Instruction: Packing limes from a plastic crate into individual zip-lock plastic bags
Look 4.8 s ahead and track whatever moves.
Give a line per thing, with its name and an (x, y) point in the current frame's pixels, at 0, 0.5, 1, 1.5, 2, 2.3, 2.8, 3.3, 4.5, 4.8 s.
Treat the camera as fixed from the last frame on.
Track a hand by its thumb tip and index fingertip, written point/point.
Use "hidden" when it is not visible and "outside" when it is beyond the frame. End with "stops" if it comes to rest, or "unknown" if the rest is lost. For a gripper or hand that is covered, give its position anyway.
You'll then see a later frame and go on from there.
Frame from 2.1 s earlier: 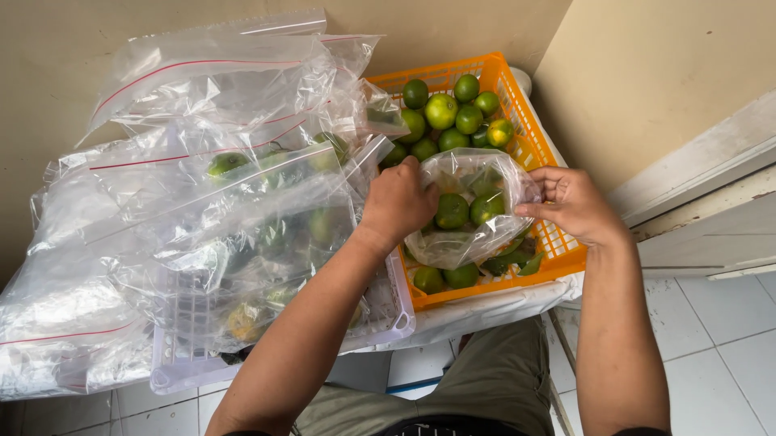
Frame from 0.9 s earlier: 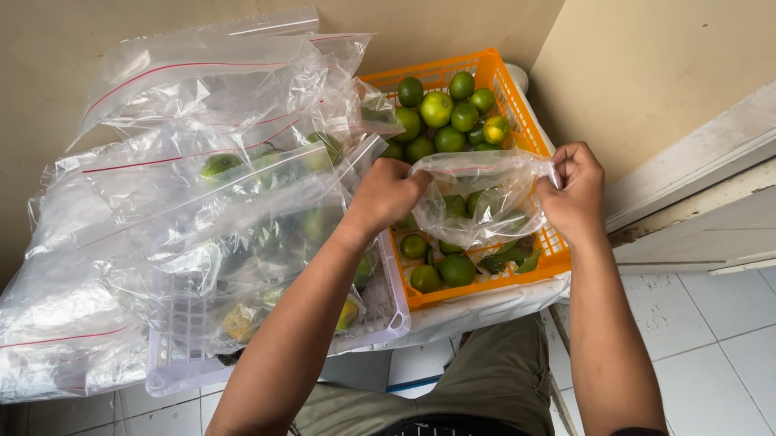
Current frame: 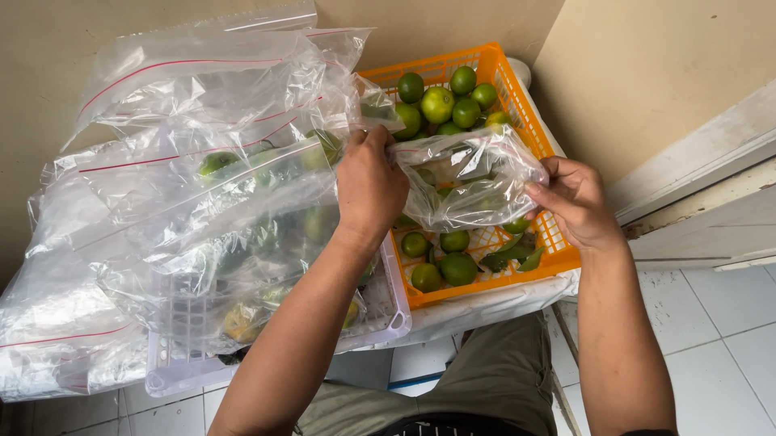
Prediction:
clear zip-lock bag with limes: (467, 182) (480, 186) (489, 183) (472, 178) (471, 178) (478, 182) (480, 185) (486, 176) (470, 166) (471, 168)
left hand: (383, 165)/(389, 154) (414, 179)/(406, 168) (448, 202)/(447, 199) (384, 153)/(380, 147) (370, 159)/(375, 156) (376, 169)/(377, 164) (406, 170)/(413, 179) (452, 172)/(454, 149) (371, 147)/(386, 138) (370, 142)/(395, 130)
right hand: (527, 186)/(533, 185) (567, 167)/(573, 182) (552, 167)/(560, 185) (564, 187)/(540, 181) (562, 172)/(566, 170) (574, 171)/(582, 170) (556, 166)/(548, 159) (559, 158)/(553, 154) (575, 167)/(590, 175) (577, 144)/(584, 178)

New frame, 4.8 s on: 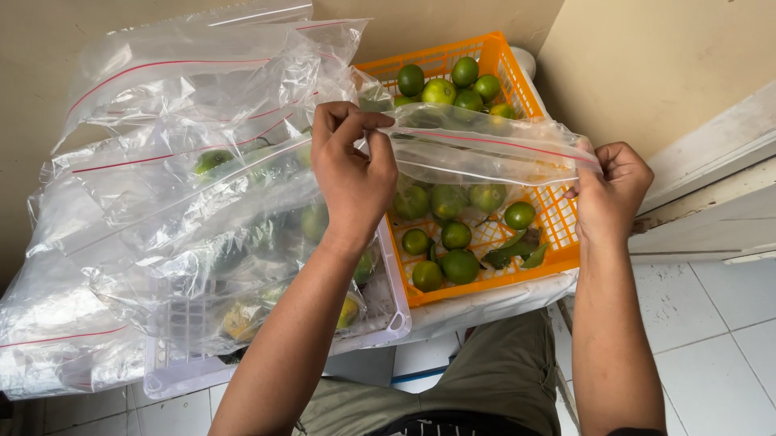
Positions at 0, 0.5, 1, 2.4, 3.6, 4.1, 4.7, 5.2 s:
clear zip-lock bag with limes: (473, 165) (472, 161) (471, 164) (463, 174) (432, 174) (422, 173) (432, 181) (416, 182)
left hand: (367, 140)/(393, 128) (392, 133)/(400, 116) (359, 140)/(377, 122) (473, 189)/(472, 190) (494, 205)/(487, 205) (494, 203)/(480, 203) (472, 188)/(483, 179) (489, 206)/(517, 177)
right hand: (584, 139)/(591, 174) (558, 181)/(556, 178) (564, 163)/(589, 188) (522, 223)/(529, 174) (524, 180)/(523, 195) (507, 189)/(512, 207) (540, 169)/(529, 194) (499, 200)/(521, 208)

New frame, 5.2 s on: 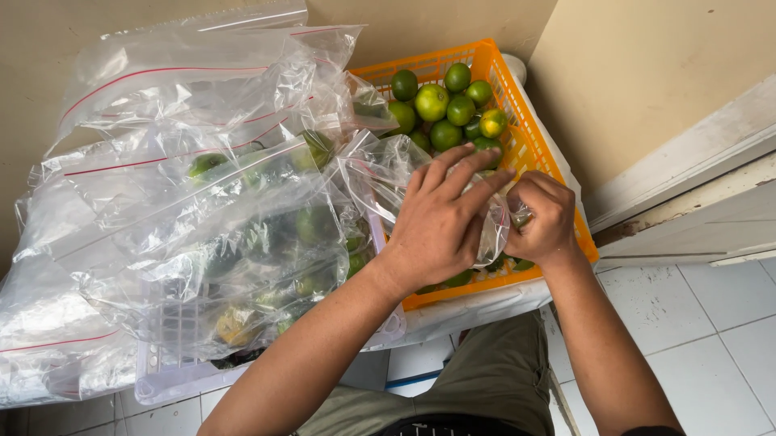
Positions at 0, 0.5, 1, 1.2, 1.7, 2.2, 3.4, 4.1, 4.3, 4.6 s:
clear zip-lock bag with limes: (409, 184) (406, 181) (411, 173) (411, 172) (443, 173) (462, 198) (473, 171) (483, 157) (497, 142) (483, 127)
left hand: (480, 207)/(507, 178) (475, 202)/(475, 215) (472, 239)/(501, 228) (494, 217)/(509, 211) (470, 186)/(484, 177) (462, 166)/(468, 171) (415, 158)/(391, 95) (405, 165)/(380, 95) (421, 200)/(400, 178) (398, 132)/(403, 150)
right hand: (490, 202)/(512, 210) (491, 192)/(509, 207) (495, 198)/(508, 202) (496, 200)/(505, 200) (525, 181)/(523, 197) (517, 223)/(516, 172) (580, 162)/(578, 155) (607, 156)/(594, 180) (647, 167)/(622, 183) (525, 192)/(584, 123)

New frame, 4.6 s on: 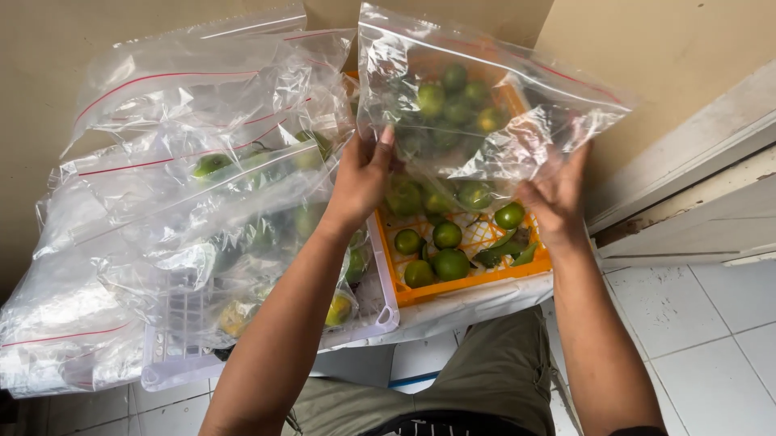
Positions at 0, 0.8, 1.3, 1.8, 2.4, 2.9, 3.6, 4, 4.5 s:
clear zip-lock bag with limes: (473, 121) (447, 166) (440, 172) (456, 167) (445, 190) (450, 186) (448, 194) (443, 196) (436, 198)
left hand: (391, 127)/(398, 145) (385, 120)/(282, 99) (412, 172)/(376, 103) (382, 168)/(370, 111) (494, 220)/(478, 183) (502, 177)/(503, 172) (497, 190)/(494, 174) (502, 194)/(496, 187) (490, 196)/(490, 193)
right hand: (515, 183)/(572, 114) (461, 220)/(470, 217) (451, 226)/(464, 177) (545, 175)/(558, 157) (522, 178)/(522, 216) (559, 173)/(552, 181) (526, 184)/(536, 191) (532, 182)/(535, 183) (524, 189)/(522, 188)

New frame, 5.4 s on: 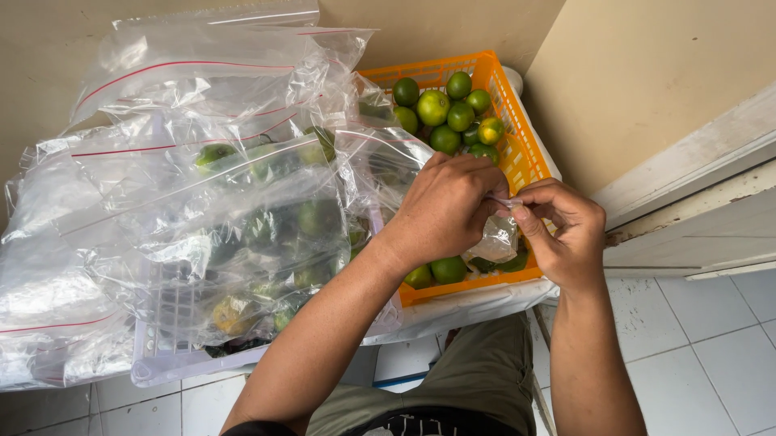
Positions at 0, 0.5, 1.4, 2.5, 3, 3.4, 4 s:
clear zip-lock bag with limes: (439, 200) (453, 203) (449, 201) (461, 201) stops
left hand: (498, 208)/(498, 202) (489, 198)/(487, 188) (496, 209)/(497, 204) (489, 188)/(485, 177) (495, 190)/(485, 192) (490, 187)/(482, 192) (488, 192)/(484, 187)
right hand: (512, 201)/(511, 205) (550, 195)/(549, 202) (514, 198)/(518, 204) (560, 195)/(563, 196) (520, 198)/(523, 203) stops

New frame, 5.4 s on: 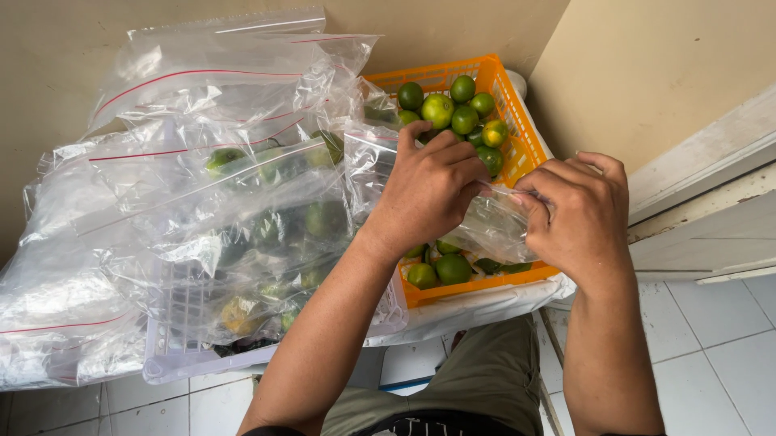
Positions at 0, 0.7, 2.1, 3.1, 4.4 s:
clear zip-lock bag with limes: (470, 203) (468, 204) (467, 204) (456, 200) (457, 196)
left hand: (483, 187)/(478, 184) (462, 172)/(470, 183) (467, 180)/(467, 169) (451, 159)/(387, 95) (437, 131)/(429, 133)
right hand: (520, 197)/(521, 195) (506, 188)/(512, 193) (497, 183)/(503, 183) (487, 178)/(490, 179) (492, 177)/(495, 181)

